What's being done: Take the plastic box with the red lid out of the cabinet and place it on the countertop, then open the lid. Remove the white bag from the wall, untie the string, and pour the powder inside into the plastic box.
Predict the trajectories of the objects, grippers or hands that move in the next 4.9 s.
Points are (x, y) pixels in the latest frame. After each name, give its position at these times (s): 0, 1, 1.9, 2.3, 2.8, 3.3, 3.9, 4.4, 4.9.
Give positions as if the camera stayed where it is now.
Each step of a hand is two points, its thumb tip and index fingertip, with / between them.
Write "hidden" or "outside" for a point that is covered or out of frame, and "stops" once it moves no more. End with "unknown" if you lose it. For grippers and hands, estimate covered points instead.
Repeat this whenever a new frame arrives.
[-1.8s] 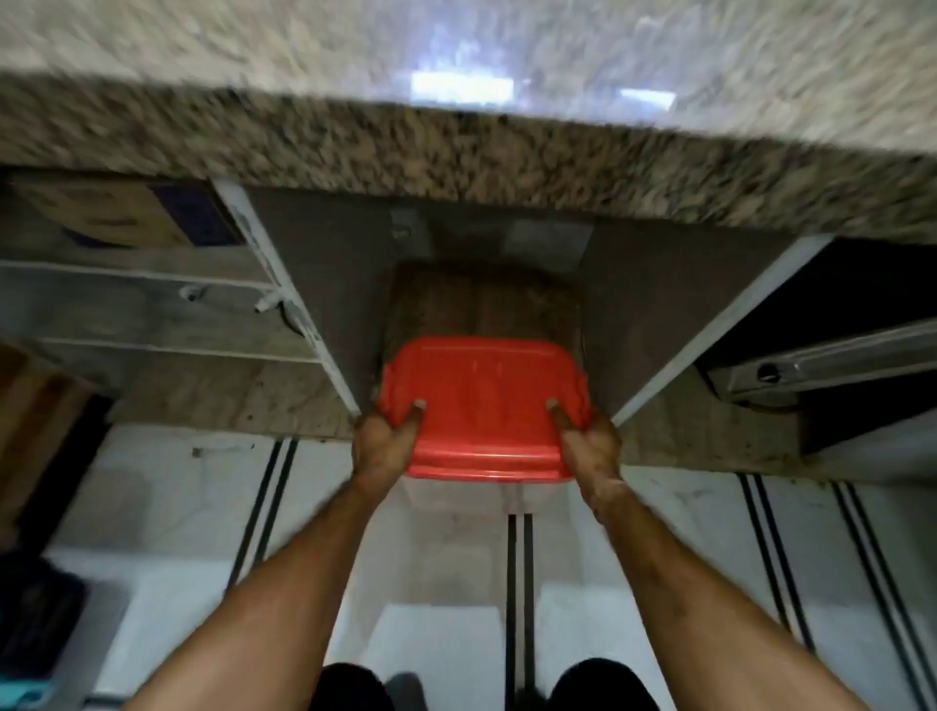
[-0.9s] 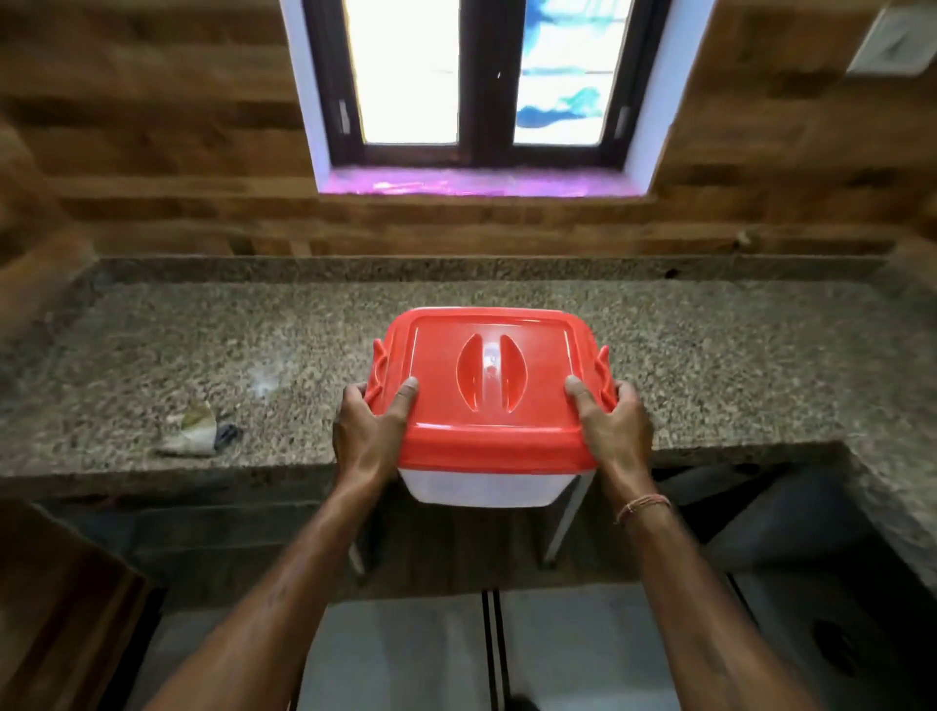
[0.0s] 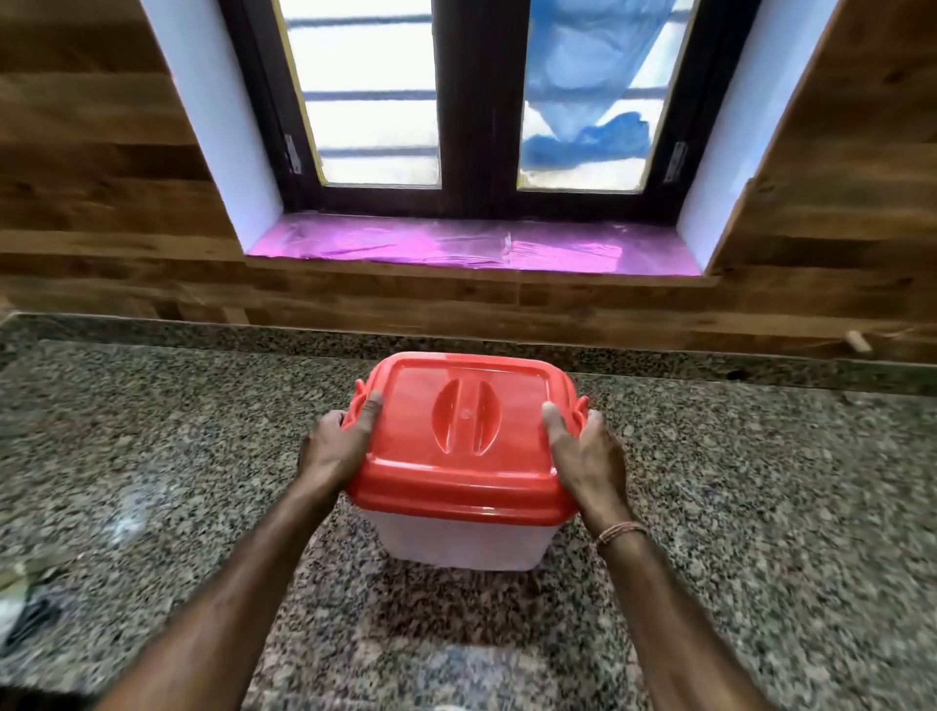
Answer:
clear plastic box: (464, 534) (453, 523) (443, 470) (443, 470) (477, 444) (478, 444) (451, 447) (491, 441) (491, 441)
red plastic lid: (466, 431) (469, 433) (477, 388) (642, 373) (696, 469) (650, 507) (658, 508) (635, 510) (635, 510)
left hand: (374, 387)/(368, 430) (394, 395)/(380, 397) (398, 343)/(365, 335) (530, 313)/(530, 334) (589, 416)/(564, 377) (590, 403)/(567, 372) (593, 397)/(561, 365) (472, 347)/(444, 315) outside
right hand: (550, 403)/(571, 420) (588, 431)/(566, 458) (561, 376)/(603, 362) (739, 388)/(747, 368) (779, 469)/(790, 456) (718, 507)/(741, 502) (704, 470)/(730, 450) (555, 324)/(563, 312) (70, 112)/(105, 105)

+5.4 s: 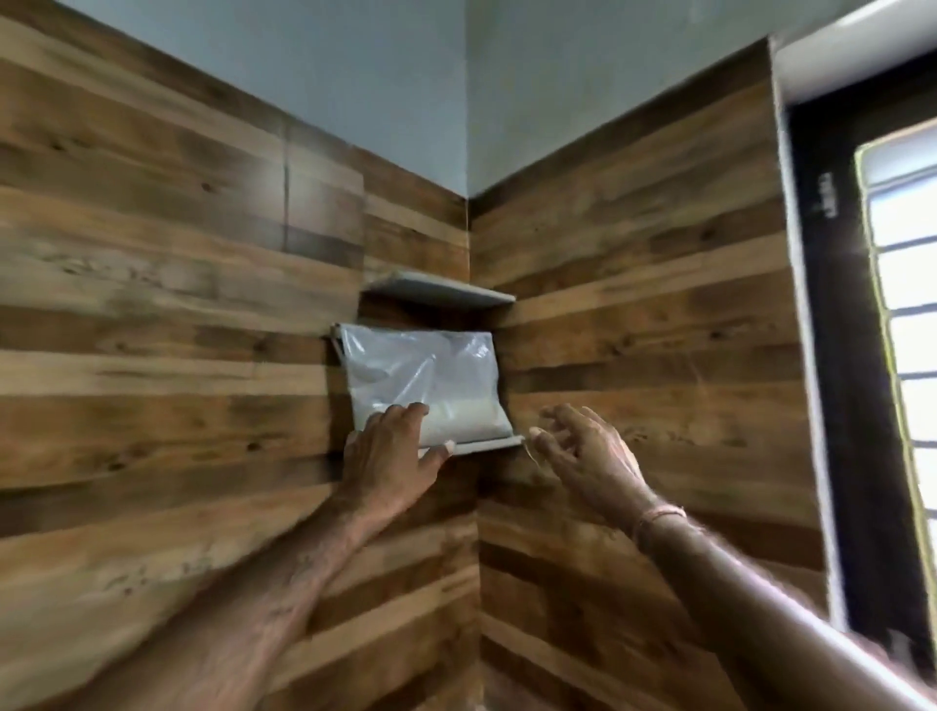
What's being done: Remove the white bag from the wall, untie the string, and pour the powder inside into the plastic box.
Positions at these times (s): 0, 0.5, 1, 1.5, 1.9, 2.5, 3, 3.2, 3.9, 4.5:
white zip bag: (427, 386) (427, 386) (423, 400) (458, 397) (688, 702) outside outside outside outside outside
left hand: (454, 439)/(427, 405) (380, 336)/(362, 317) (379, 318)/(369, 325) (420, 299)/(412, 304) (600, 539)/(575, 547) outside outside outside outside outside
right hand: (531, 431)/(538, 418) (432, 346)/(435, 330) (453, 337)/(454, 335) (518, 332)/(519, 338) (772, 568)/(776, 582) outside outside outside outside outside

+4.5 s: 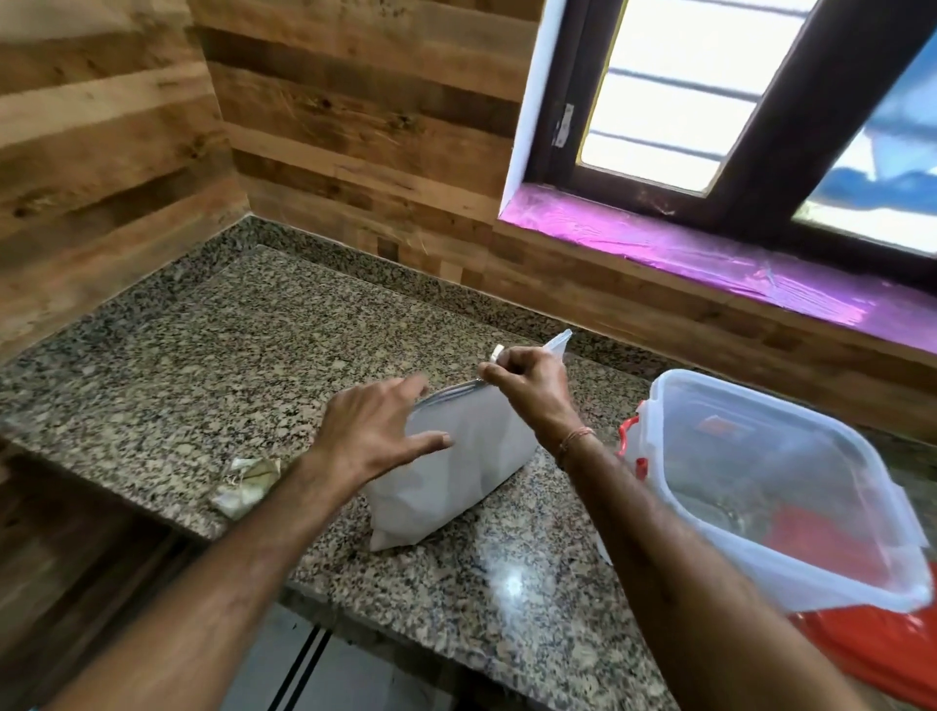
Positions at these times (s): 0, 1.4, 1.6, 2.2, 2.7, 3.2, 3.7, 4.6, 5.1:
white zip bag: (461, 457) (460, 443) (468, 420) (469, 425) (461, 444) (461, 462) (458, 457) stops
left hand: (451, 434)/(423, 393) (352, 464)/(351, 466) (287, 488)/(284, 475) (370, 419)/(368, 420) (377, 435)/(370, 439) (399, 502)/(370, 470) (389, 475)/(381, 450) (367, 452)/(391, 477) unknown
right hand: (480, 367)/(496, 385) (564, 322)/(564, 333) (575, 318)/(576, 329) (584, 322)/(583, 332) (533, 347)/(544, 355) (559, 382)/(547, 365) (560, 374)/(538, 349) (527, 362)/(561, 398) unknown

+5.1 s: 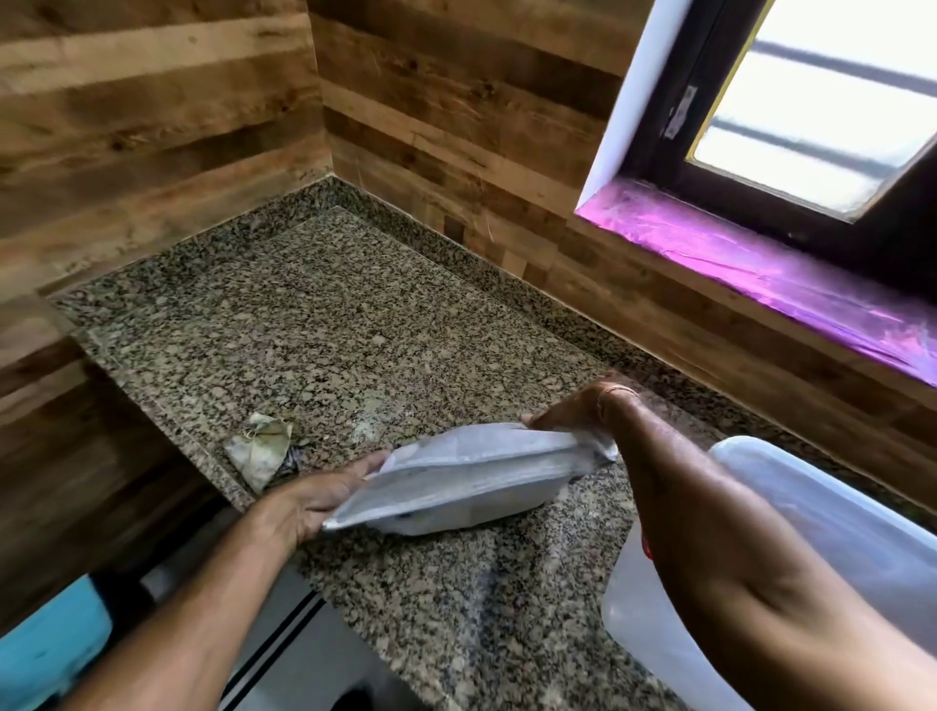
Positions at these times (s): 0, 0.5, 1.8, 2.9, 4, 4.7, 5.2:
white zip bag: (463, 464) (460, 457) (902, 541) (851, 549) (929, 595) outside outside

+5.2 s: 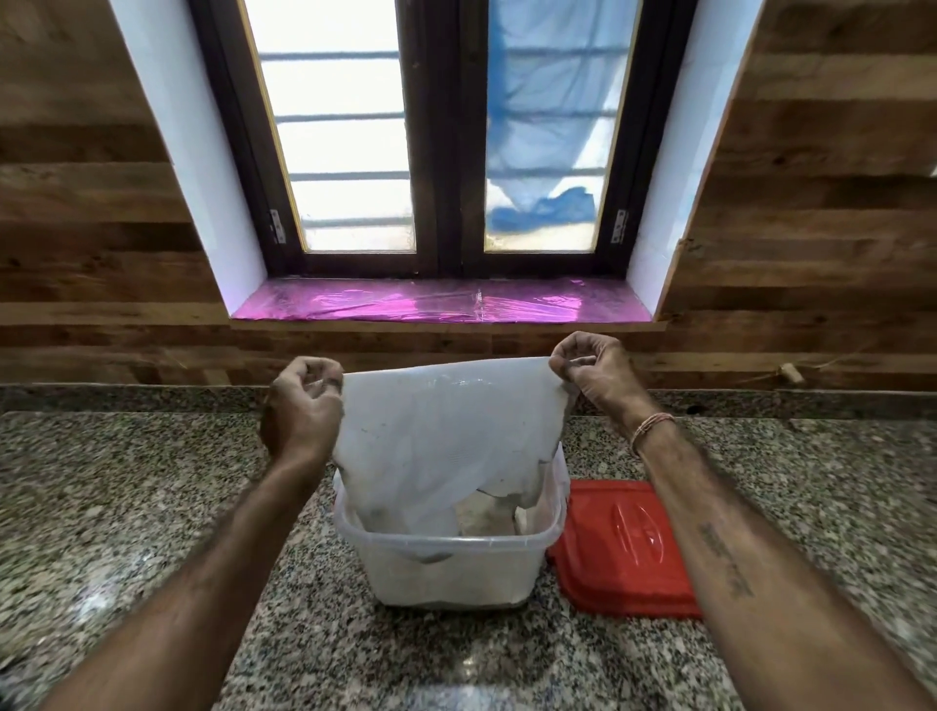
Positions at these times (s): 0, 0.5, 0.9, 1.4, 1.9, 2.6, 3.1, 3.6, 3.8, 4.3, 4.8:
left hand: (341, 365)/(338, 372) (492, 340)/(481, 347) (482, 334)/(472, 339) (489, 341)/(478, 345) (499, 361)/(491, 361) (410, 377)/(399, 339) (370, 373)/(361, 342) (393, 381)/(372, 331) (396, 391)/(392, 365) (361, 392)/(346, 386) (359, 389)/(341, 371)
right hand: (548, 363)/(554, 363) (550, 333)/(555, 319) (567, 309)/(591, 275) (501, 331)/(507, 270) (532, 374)/(543, 374) (496, 365)/(503, 366) (463, 374)/(472, 374) (500, 380)/(492, 379) (491, 378)/(485, 379) (532, 415)/(549, 412) (568, 382)/(571, 380)

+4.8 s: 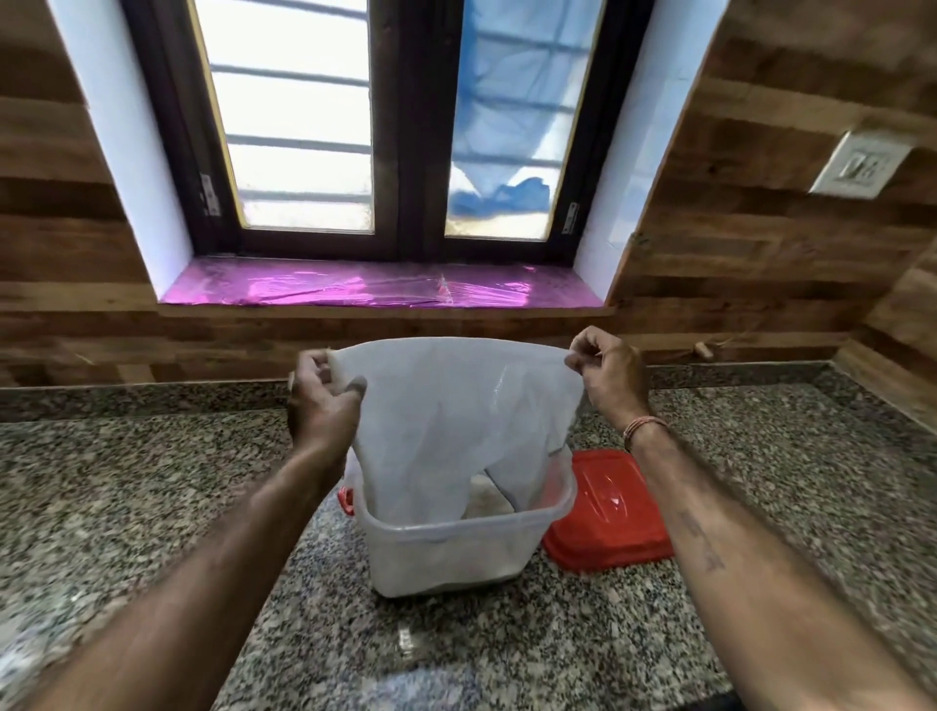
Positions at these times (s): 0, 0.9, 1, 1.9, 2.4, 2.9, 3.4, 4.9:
white zip bag: (454, 418) (457, 414) (446, 414) (442, 408) (440, 401) (443, 410) (436, 418) (437, 371)
left hand: (370, 379)/(347, 361) (489, 325)/(478, 328) (475, 322)/(464, 324) (350, 384)/(320, 394) (354, 363)/(348, 361) (373, 371)/(341, 379) (354, 372)/(354, 380) (350, 390)/(343, 397)
right hand: (569, 364)/(576, 362) (525, 345)/(519, 354) (517, 379)/(533, 406) (529, 382)/(522, 371) (519, 405)/(517, 395) (527, 387)/(530, 373) (513, 424)/(514, 415) (531, 375)/(533, 383)

